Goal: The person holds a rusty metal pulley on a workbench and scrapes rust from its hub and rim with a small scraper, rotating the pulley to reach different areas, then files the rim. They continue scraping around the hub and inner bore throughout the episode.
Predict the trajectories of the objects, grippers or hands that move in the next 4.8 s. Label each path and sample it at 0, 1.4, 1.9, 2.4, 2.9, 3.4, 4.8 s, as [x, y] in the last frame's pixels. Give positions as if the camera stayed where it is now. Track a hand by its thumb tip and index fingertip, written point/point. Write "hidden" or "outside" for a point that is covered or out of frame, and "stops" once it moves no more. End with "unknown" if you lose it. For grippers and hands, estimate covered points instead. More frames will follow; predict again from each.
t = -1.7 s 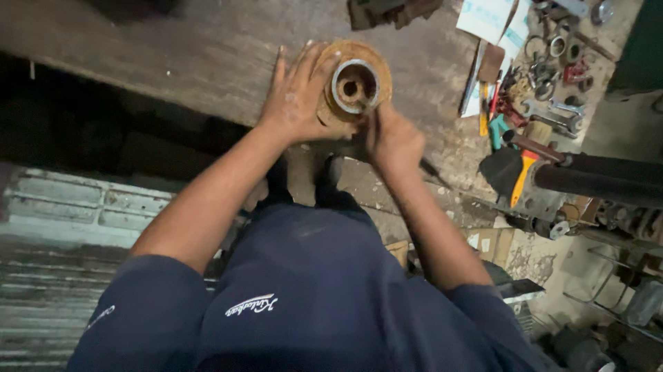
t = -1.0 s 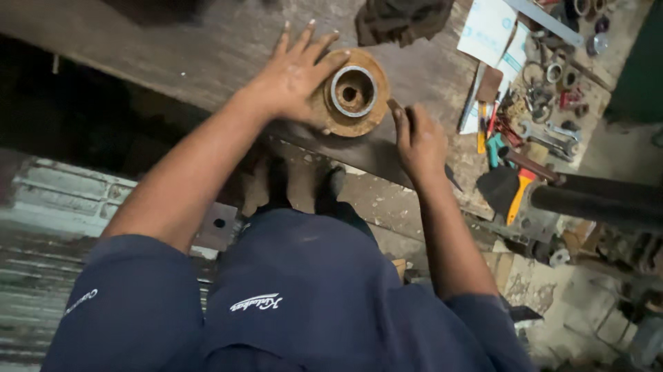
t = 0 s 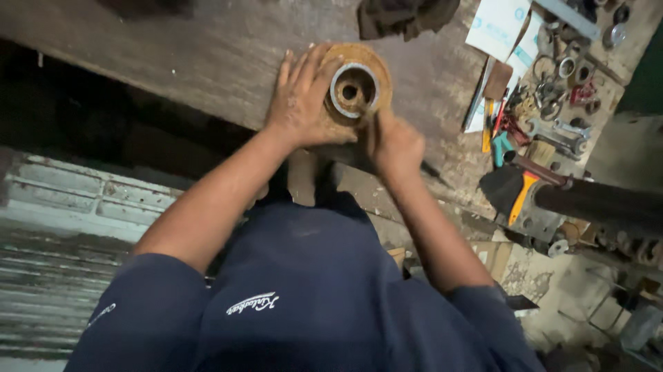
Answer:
rusty metal pulley: [350, 89] [356, 90] [356, 89] [355, 90] [351, 86] [353, 86] [363, 97]
flat metal file: [406, 148] [415, 141] [404, 148] [447, 123] [419, 136] [408, 141] [457, 121]
left hand: [355, 137]/[337, 57] [350, 138]/[338, 49] [353, 139]/[337, 54] [342, 139]/[345, 53] [361, 135]/[336, 56] [355, 136]/[341, 53] [354, 149]/[342, 62]
right hand: [374, 113]/[385, 112] [379, 114]/[389, 116] [377, 112]/[388, 113] [411, 92]/[419, 99] [374, 111]/[386, 108] [378, 106]/[390, 108] [437, 82]/[443, 85]

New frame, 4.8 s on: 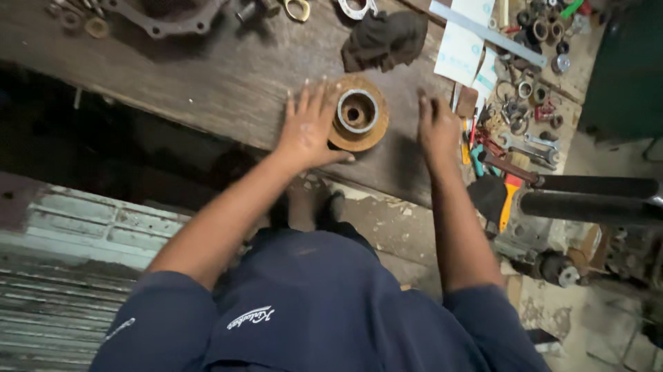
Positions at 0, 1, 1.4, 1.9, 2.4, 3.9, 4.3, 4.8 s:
rusty metal pulley: [353, 113] [401, 127] [396, 123] [404, 117] [399, 119] [390, 107] [391, 112] [394, 112]
flat metal file: [440, 132] [416, 208] [434, 210] [417, 206] [404, 182] [409, 156] [409, 180] [414, 172]
left hand: [349, 160]/[334, 84] [409, 146]/[391, 112] [402, 112]/[404, 79] [413, 110]/[409, 75] [406, 114]/[403, 80] [391, 84]/[392, 67] [395, 88]/[401, 66] [400, 96]/[406, 72]
right hand: [418, 100]/[424, 103] [407, 202]/[412, 184] [425, 203]/[431, 181] [410, 198]/[419, 175] [398, 190]/[414, 164] [398, 176]/[419, 146] [404, 185]/[420, 155] [408, 184]/[425, 158]

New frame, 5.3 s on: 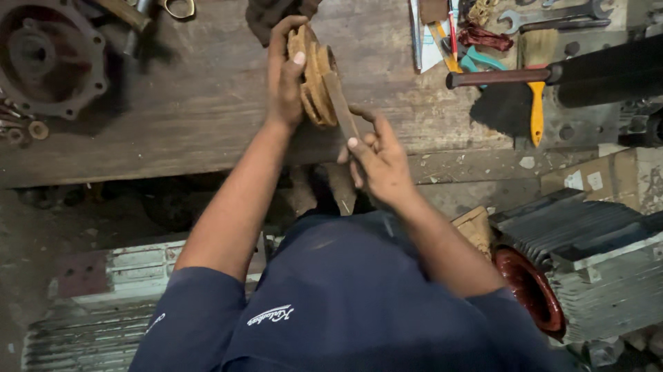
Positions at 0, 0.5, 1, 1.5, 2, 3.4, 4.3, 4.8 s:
rusty metal pulley: [315, 76] [289, 110] [293, 109] [300, 110] [300, 110] [294, 99] stops
flat metal file: [352, 136] [363, 156] [339, 158] [344, 133] [350, 132] [351, 140] [356, 147] [348, 148]
left hand: [300, 60]/[303, 24] [276, 113]/[255, 82] [317, 141]/[275, 75] [326, 148]/[275, 86] [325, 147]/[278, 85] [323, 140]/[270, 70] [320, 137]/[277, 67] [327, 125]/[273, 66]
right hand: [349, 141]/[351, 108] [369, 149]/[371, 125] [349, 157]/[347, 125] [360, 163]/[343, 120] [363, 152]/[340, 106] [357, 139]/[354, 102] [353, 152]/[346, 119] [347, 159]/[343, 125]

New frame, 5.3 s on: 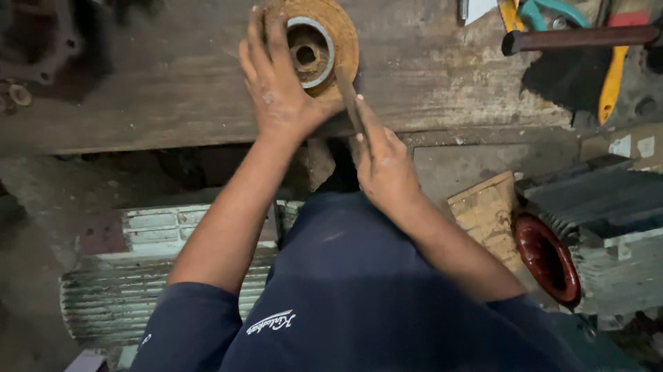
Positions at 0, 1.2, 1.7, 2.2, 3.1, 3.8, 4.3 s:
flat metal file: [362, 132] [369, 114] [367, 109] [490, 77] stops
steel chisel scraper: [463, 10] [463, 10] [463, 10] [463, 10] [429, 68] outside outside
left hand: [350, 85]/[275, 15] [349, 77]/[278, 11] [347, 77]/[277, 5] [324, 112]/[298, 8] [333, 108]/[300, 3] [342, 101]/[306, 10] [340, 101]/[307, 8]
right hand: [362, 134]/[362, 92] [374, 132]/[363, 79] [376, 121]/[363, 71] [493, 70]/[494, 56] [411, 58]/[412, 50] outside outside

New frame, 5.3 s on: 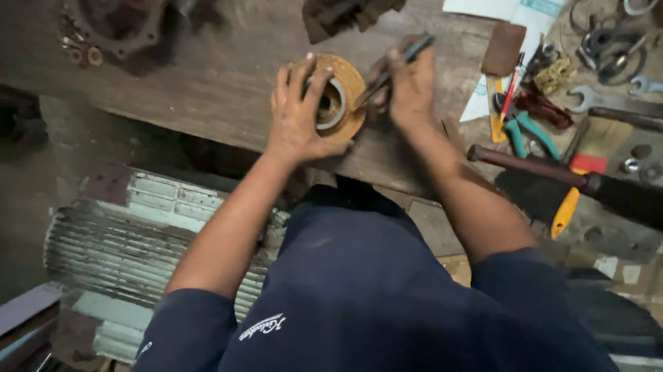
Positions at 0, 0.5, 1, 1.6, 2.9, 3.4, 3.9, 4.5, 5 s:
steel chisel scraper: [392, 72] [405, 57] [419, 50] [386, 69] [382, 75] [384, 74] [393, 141] [345, 149] [334, 148]
left hand: [345, 143]/[328, 70] [344, 140]/[323, 66] [347, 139]/[325, 66] [349, 138]/[324, 66] [347, 137]/[321, 65] [348, 133]/[322, 64] [339, 145]/[321, 68] [333, 144]/[313, 69] [341, 124]/[311, 63]
right hand: [392, 52]/[398, 48] [397, 48]/[397, 49] [412, 39]/[408, 44] [390, 51]/[395, 43] [374, 62]/[381, 60] [371, 72]/[379, 62] [389, 136]/[382, 127] [359, 170]/[367, 145] [340, 168]/[346, 122]

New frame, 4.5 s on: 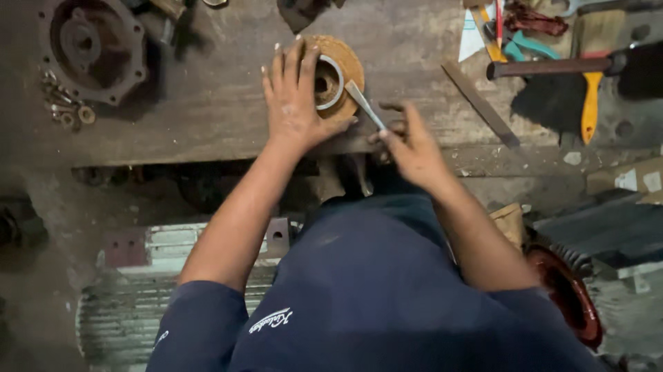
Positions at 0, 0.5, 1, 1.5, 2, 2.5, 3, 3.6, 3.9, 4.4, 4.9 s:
rusty metal pulley: [322, 81] [320, 78] [322, 77] [325, 78] [323, 71] [325, 76] [325, 75] [325, 71] [324, 64] stops
steel chisel scraper: [370, 112] [363, 112] [365, 109] [365, 98] [365, 86] [368, 84] [377, 100] [374, 103] [374, 100] [373, 94] [376, 88]
left hand: [349, 120]/[314, 48] [351, 98]/[309, 44] [349, 99]/[309, 43] [348, 105]/[316, 40] [331, 119]/[328, 37] [329, 128]/[337, 45] [349, 127]/[315, 37] [351, 100]/[316, 33] [350, 97]/[312, 28] stops
right hand: [385, 134]/[384, 109] [365, 139]/[359, 91] [367, 129]/[359, 88] [368, 121]/[361, 82] [372, 113]/[362, 72] [370, 100]/[367, 92] [376, 114]/[365, 83] [378, 118]/[362, 78] [371, 119]/[358, 74] [372, 101]/[357, 64] [376, 96]/[360, 58]

